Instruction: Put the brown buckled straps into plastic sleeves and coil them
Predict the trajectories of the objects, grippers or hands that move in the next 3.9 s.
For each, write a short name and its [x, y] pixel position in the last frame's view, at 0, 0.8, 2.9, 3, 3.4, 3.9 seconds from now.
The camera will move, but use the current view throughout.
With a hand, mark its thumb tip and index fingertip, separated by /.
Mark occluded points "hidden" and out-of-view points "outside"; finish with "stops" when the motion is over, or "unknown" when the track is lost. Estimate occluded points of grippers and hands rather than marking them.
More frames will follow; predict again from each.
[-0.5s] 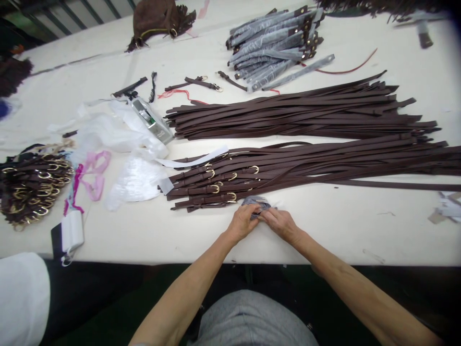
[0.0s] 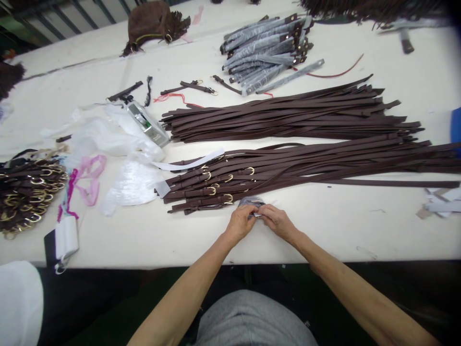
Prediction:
coiled brown strap in plastic sleeve: [251, 206] [253, 206] hidden [261, 196] [261, 184] [242, 195]
right hand: [263, 216]/[256, 215] [267, 223]/[260, 222] outside [458, 147]/[452, 151] [271, 204]/[274, 207] [248, 209]/[256, 218]

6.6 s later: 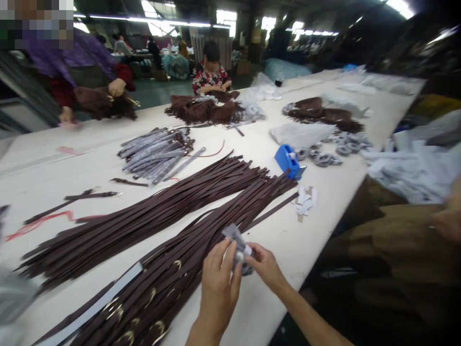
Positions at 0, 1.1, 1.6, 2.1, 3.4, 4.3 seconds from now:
coiled brown strap in plastic sleeve: [238, 252] [278, 224] [297, 214] [317, 161] hidden hidden
long translucent plastic sleeve: [94, 308] [94, 308] [94, 308] [94, 308] [93, 332] outside
right hand: [243, 258]/[240, 248] [285, 227]/[283, 223] [302, 219]/[301, 219] [308, 178]/[305, 180] [155, 332]/[156, 317] outside

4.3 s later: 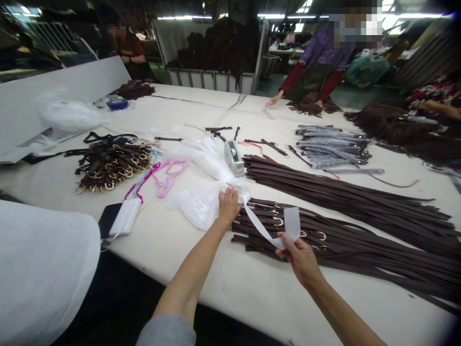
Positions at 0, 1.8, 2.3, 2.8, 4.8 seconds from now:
long translucent plastic sleeve: [265, 234] hidden [301, 334] [259, 321] [265, 300]
left hand: [239, 204]/[239, 194] [215, 182]/[207, 176] [299, 342]/[294, 340] [233, 325]/[233, 299] [276, 294]/[278, 289]

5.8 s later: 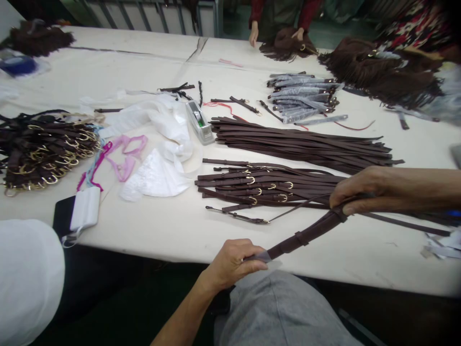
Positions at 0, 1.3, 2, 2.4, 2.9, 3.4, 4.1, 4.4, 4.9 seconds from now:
long translucent plastic sleeve: [258, 259] [252, 291] [246, 271] [248, 268] [251, 247] [241, 243] [245, 235] [250, 235] [246, 234]
brown strap with gold buckle: [337, 211] [315, 230] [307, 225] [316, 221] [298, 219] [284, 217] [270, 218] [256, 228] [258, 222]
left hand: [268, 268]/[268, 258] [249, 257]/[256, 248] [253, 267]/[255, 267] [245, 258]/[248, 259] [249, 238]/[253, 241] [255, 247]/[248, 220] [260, 246]/[253, 219] [266, 246]/[260, 218] [263, 244]/[252, 209]
right hand: [338, 213]/[340, 218] [317, 235]/[323, 239] [308, 227]/[315, 231] [316, 222]/[330, 227] [298, 223]/[306, 226] [285, 221]/[290, 225] [269, 217]/[277, 222] [263, 228]/[256, 227] [262, 226]/[261, 226]

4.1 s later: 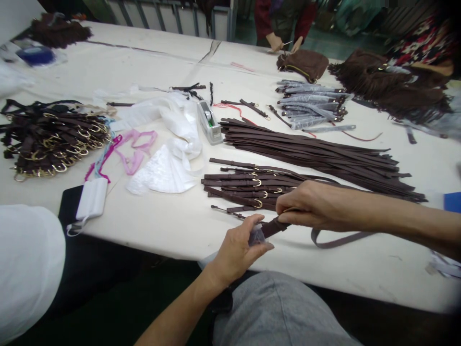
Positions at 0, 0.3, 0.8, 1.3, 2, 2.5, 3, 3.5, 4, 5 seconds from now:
long translucent plastic sleeve: [255, 235] [261, 236] [256, 234] [250, 231] [253, 231] [249, 231] [255, 235] [258, 236] [260, 233] [246, 226]
brown strap with gold buckle: [284, 219] [268, 229] [269, 223] [265, 221] [265, 224] [262, 223] [266, 226] [267, 228] [269, 228] [256, 218]
left hand: [271, 247]/[263, 220] [277, 248]/[271, 219] [273, 246]/[262, 210] [250, 223]/[252, 225] [254, 221]/[258, 223] [263, 234]/[260, 219] [254, 226]/[257, 225] [256, 224]/[260, 226] [260, 242]/[265, 242] [242, 215]/[247, 217]
right hand: [283, 218]/[290, 224] [277, 229]/[268, 227] [276, 227]/[273, 227] [274, 222]/[272, 223] [273, 223]/[278, 227] [275, 219]/[275, 225] [272, 228]/[271, 230] [272, 229]/[277, 235] [267, 223]/[276, 229] [268, 214]/[270, 211]

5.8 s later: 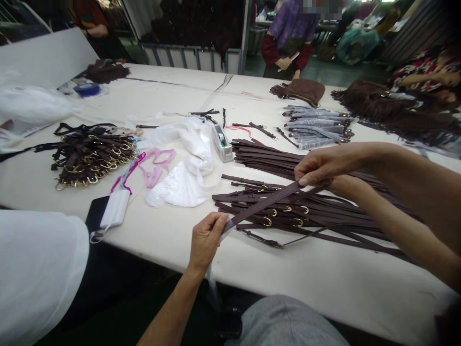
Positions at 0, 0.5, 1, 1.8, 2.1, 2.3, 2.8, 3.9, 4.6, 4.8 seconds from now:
long translucent plastic sleeve: [220, 238] [248, 228] [239, 232] [236, 228] [237, 249] [242, 244] [246, 245] [216, 162] [271, 178] [287, 148]
brown strap with gold buckle: [270, 201] [254, 214] [246, 209] [237, 219] [237, 246] [243, 241] [246, 245] [216, 162] [272, 182] [290, 151]
left hand: [236, 215]/[239, 219] [241, 217]/[245, 220] [239, 218]/[244, 222] [232, 213]/[233, 213] [235, 203]/[231, 193] [238, 198]/[238, 190] [230, 179]/[231, 180] unknown
right hand: [287, 196]/[298, 198] [267, 209]/[274, 210] [253, 211]/[239, 210] [236, 218]/[233, 202] [238, 213]/[228, 210] [243, 202]/[230, 203] [238, 179]/[233, 165] [231, 213]/[226, 220] [272, 174]/[248, 192] [268, 169]/[265, 151]

